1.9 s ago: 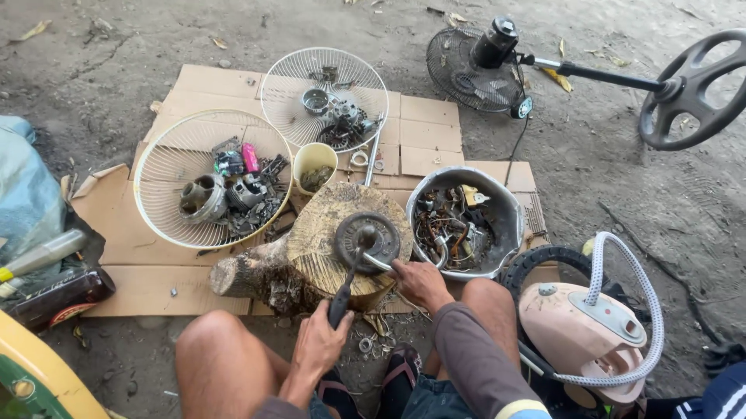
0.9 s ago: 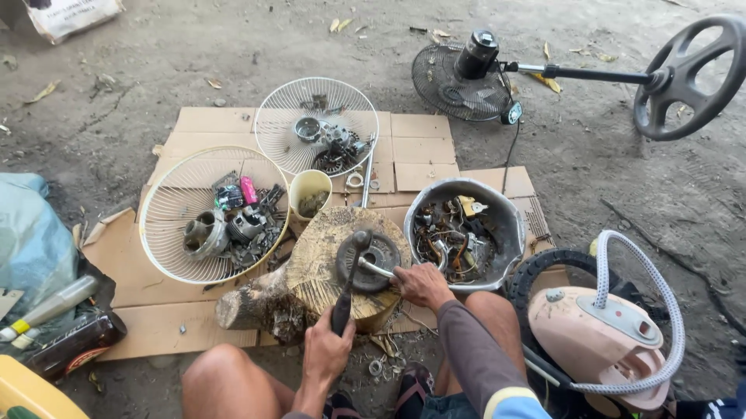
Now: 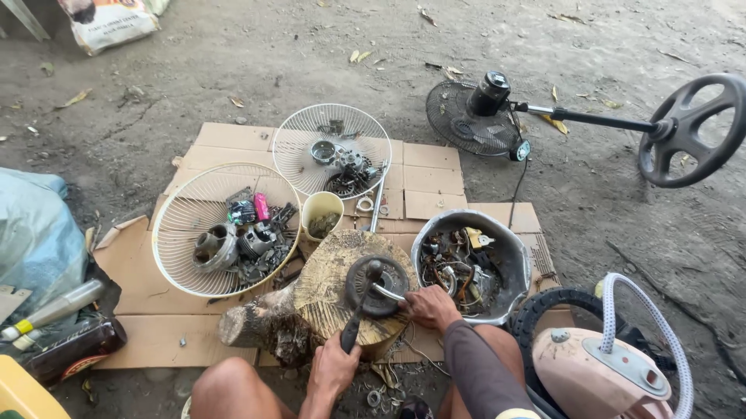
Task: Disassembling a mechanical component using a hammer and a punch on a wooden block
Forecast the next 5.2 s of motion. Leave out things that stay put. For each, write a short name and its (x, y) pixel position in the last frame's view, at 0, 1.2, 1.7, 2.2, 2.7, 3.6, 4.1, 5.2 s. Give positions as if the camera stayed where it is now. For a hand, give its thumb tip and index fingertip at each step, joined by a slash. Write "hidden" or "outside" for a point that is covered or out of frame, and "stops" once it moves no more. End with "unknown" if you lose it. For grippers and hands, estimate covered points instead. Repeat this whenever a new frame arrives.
ball-peen hammer with black handle: (358, 312) (389, 296) (335, 294) (325, 309) (330, 305) (350, 306) (355, 296) (358, 300)
curved chrome faucet pipe: (400, 299) (398, 293) (399, 288) (404, 280) (400, 294) (392, 296) (394, 298) (398, 302)
left hand: (353, 347)/(350, 347) (379, 334)/(372, 318) (339, 329)/(338, 332) (327, 346)/(322, 339) (330, 344)/(327, 338) (352, 328)/(344, 327) (357, 324)/(348, 326) (360, 327)/(354, 328)
right hand: (401, 303)/(417, 307) (405, 294)/(415, 301) (400, 292)/(419, 299) (394, 297)/(412, 276) (392, 301)/(409, 284) (396, 299)/(403, 296) (396, 300)/(406, 300) (404, 304)/(408, 303)

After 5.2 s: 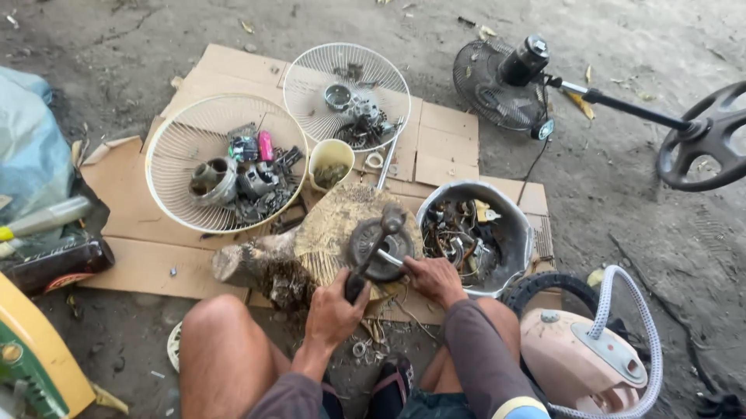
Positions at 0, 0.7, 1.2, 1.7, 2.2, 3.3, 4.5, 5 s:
ball-peen hammer with black handle: (368, 258) (383, 250) (383, 258) (352, 269) (375, 250) (368, 243) (363, 262) (375, 253)
curved chrome faucet pipe: (402, 265) (406, 263) (404, 264) (410, 262) (414, 258) (407, 251) stops
left hand: (367, 286)/(360, 285) (379, 275)/(370, 274) (377, 287)/(371, 283) (355, 293)/(355, 303) (369, 280)/(364, 272) (364, 272)/(357, 273) (356, 291)/(352, 286) (366, 278)/(361, 258)
right hand: (408, 268)/(413, 267) (406, 265)/(414, 267) (407, 268)/(414, 269) (412, 268)/(421, 267) (420, 263)/(425, 262) stops

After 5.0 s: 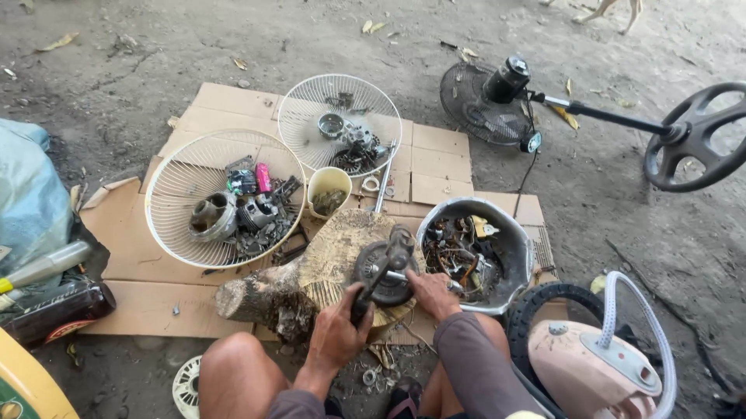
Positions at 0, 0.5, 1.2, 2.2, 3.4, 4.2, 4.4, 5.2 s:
ball-peen hammer with black handle: (377, 279) (376, 274) (340, 283) (334, 298) (340, 296) stops
curved chrome faucet pipe: (408, 277) (407, 278) (407, 279) (407, 280) (401, 280) (390, 272) (388, 273) (387, 285)
left hand: (370, 305)/(364, 286) (372, 303)/(365, 291) (337, 310)/(330, 304) (331, 299)/(326, 310) (365, 259)/(368, 257) (278, 235)/(264, 225) (293, 255)/(287, 253) (348, 290)/(346, 289)
right hand: (418, 284)/(410, 279) (412, 282)/(410, 280) (410, 285)/(418, 281) (424, 292)/(421, 276) (407, 292)/(414, 281) (396, 279)/(398, 276) (393, 278)/(394, 274) (389, 282)/(392, 283)

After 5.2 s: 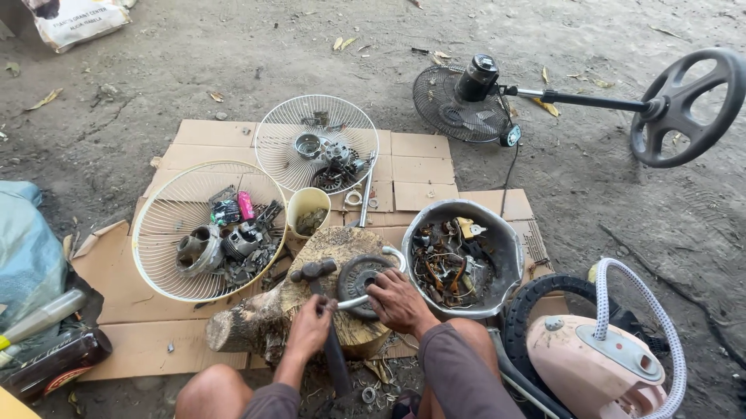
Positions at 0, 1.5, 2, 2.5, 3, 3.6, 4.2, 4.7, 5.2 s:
ball-peen hammer with black handle: (324, 319) (321, 315) (314, 322) (348, 309) (346, 313) (359, 319) (323, 337) (310, 327) (322, 312)
curved chrome faucet pipe: (367, 298) (378, 309) (382, 308) (383, 310) (385, 315) (392, 309) (388, 313) stops
left hand: (332, 307)/(331, 305) (339, 337)/(315, 324) (330, 326)/(327, 327) (347, 337)/(343, 315) (345, 340)/(342, 324) (352, 369)/(342, 344) (316, 384)/(312, 376) (316, 351)/(310, 348) (323, 347)/(308, 321)
right hand: (369, 294)/(373, 295) (379, 312)/(376, 302) (382, 312)/(385, 304) (385, 313)/(385, 309) (384, 319)/(382, 309) (387, 322)/(385, 310) (387, 318)/(387, 313) (389, 314)/(386, 313) (388, 321)/(387, 313)

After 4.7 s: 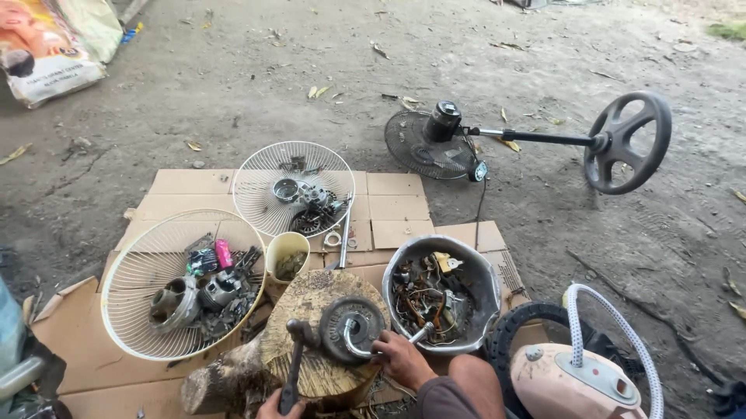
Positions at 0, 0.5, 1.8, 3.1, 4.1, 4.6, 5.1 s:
ball-peen hammer with black handle: (294, 372) (303, 358) (306, 360) stops
curved chrome faucet pipe: (373, 355) (375, 355) (375, 320) stops
left hand: (301, 398)/(295, 395) (307, 392)/(291, 366) (318, 387)/(300, 366) (356, 330)/(355, 321) (353, 329)/(353, 318) (364, 337)/(361, 318) (353, 340)/(351, 329)
right hand: (374, 353)/(371, 351) (373, 360)/(372, 351) (362, 325)/(364, 314) (364, 329)/(361, 322) (373, 324)/(366, 322) (370, 328)/(361, 321) (374, 321)/(366, 315)

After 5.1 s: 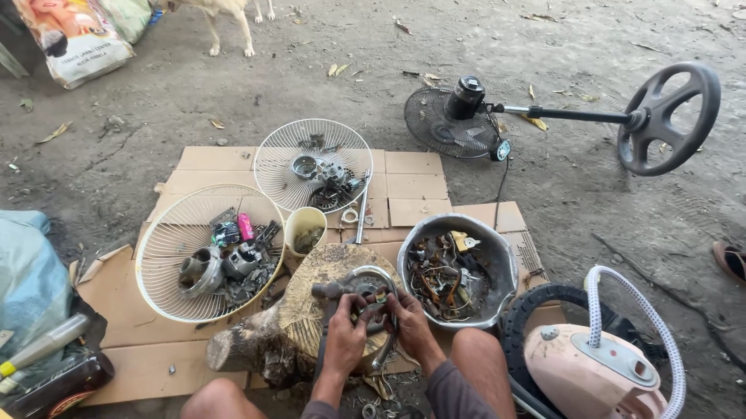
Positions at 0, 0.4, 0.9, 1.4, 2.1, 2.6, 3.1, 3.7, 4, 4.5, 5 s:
curved chrome faucet pipe: (392, 296) (391, 303) (390, 304) (391, 305) (395, 308) (379, 307) (330, 204) (318, 291) (304, 280) (306, 179) (306, 179)
small brass fitting: (378, 298) (373, 303) (341, 343) (350, 342) (365, 340) hidden hidden hidden hidden hidden hidden
left hand: (370, 315)/(369, 305) (374, 315)/(372, 293) (335, 343)/(346, 337) (299, 333)/(309, 329) (353, 342)/(366, 328) (373, 356)/(379, 354) (316, 208)/(323, 222) (336, 315)/(314, 312) (332, 321)/(326, 320) (321, 249)/(317, 245) (350, 371)/(360, 373)
right hand: (391, 298)/(383, 291) (381, 306)/(377, 300) (382, 299)/(377, 305) (394, 293)/(379, 305) (405, 288)/(383, 305) (398, 295)/(380, 298) (399, 295)/(386, 303) (380, 306)/(373, 313) (382, 305)/(375, 311) stops

